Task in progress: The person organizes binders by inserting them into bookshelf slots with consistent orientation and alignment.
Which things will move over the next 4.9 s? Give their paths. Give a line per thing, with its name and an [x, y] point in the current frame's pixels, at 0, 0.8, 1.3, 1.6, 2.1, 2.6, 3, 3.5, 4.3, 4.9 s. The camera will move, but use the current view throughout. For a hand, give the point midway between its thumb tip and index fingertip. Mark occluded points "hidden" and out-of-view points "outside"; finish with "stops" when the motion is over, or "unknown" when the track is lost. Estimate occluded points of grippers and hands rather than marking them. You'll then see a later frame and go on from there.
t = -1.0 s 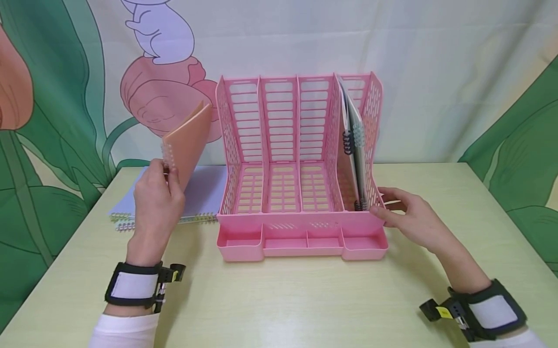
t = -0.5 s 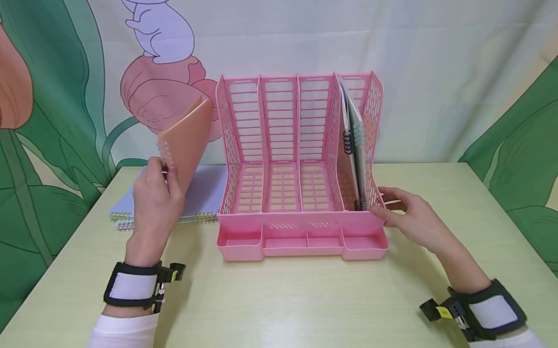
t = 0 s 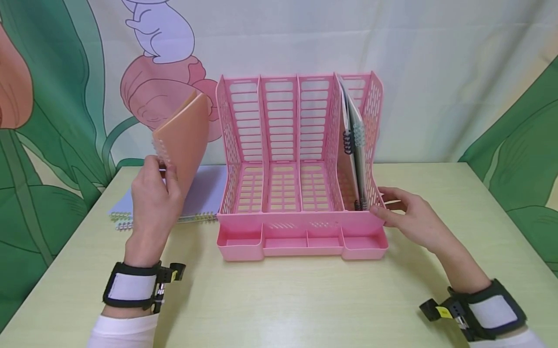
peach spiral notebook: [185, 145] [183, 145] [174, 145] [171, 146] [168, 149] [167, 151] stops
left hand: [177, 165] [174, 162] [165, 160] [162, 159] [159, 159] [158, 164] [158, 166] [163, 168] stops

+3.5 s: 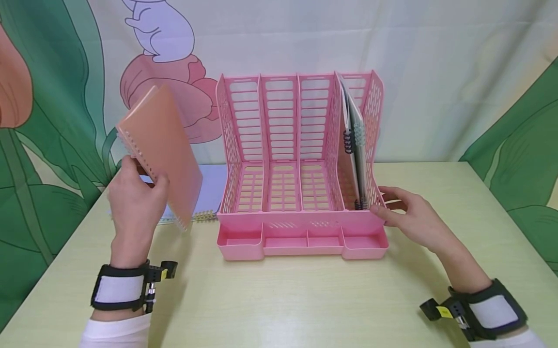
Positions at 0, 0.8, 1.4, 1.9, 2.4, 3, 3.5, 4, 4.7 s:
peach spiral notebook: [165, 150] [165, 150] [164, 150] [164, 150] [164, 149] [162, 144] [158, 137] [154, 130] [146, 120]
left hand: [163, 167] [167, 168] [166, 167] [166, 166] [165, 166] [164, 163] [162, 159] [160, 153] [155, 150]

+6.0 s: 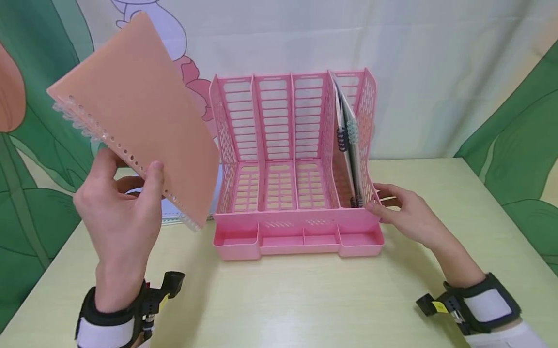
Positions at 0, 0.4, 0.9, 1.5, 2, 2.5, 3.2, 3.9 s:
peach spiral notebook: [144, 115] [146, 116] [174, 117] [205, 117] [227, 115] [250, 111] [280, 111] [294, 109]
left hand: [158, 155] [161, 157] [184, 159] [210, 160] [227, 157] [245, 154] [270, 145] [284, 140]

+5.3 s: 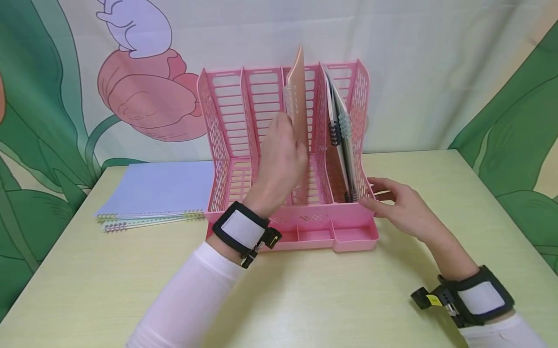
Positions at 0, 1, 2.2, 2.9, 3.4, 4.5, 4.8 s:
peach spiral notebook: [298, 111] [308, 112] [314, 119] [314, 125] [314, 130] [315, 135] [315, 135]
left hand: [291, 135] [295, 138] [296, 145] [298, 147] [299, 152] [264, 170] [246, 173]

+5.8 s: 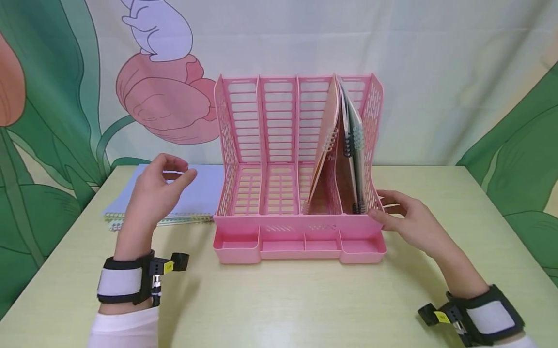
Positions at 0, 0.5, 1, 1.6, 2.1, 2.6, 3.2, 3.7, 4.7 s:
lavender spiral notebook: [189, 195] [189, 195] [189, 195] [169, 185] [169, 186] [168, 187] [168, 186] [168, 184] [174, 178]
left hand: [195, 169] [187, 181] [192, 201] [195, 207] [195, 210] [194, 211] [191, 209] [189, 206] [183, 195]

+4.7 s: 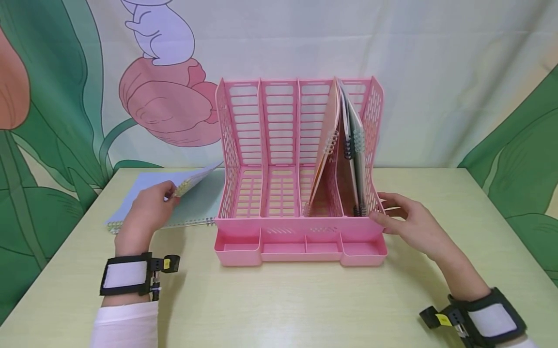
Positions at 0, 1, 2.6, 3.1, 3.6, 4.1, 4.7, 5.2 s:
lavender spiral notebook: [176, 180] [183, 166] [183, 151] [182, 150] [183, 147] [182, 147] [180, 147] [176, 147]
left hand: [184, 197] [182, 182] [179, 169] [180, 165] [181, 163] [182, 162] [180, 159] [177, 159]

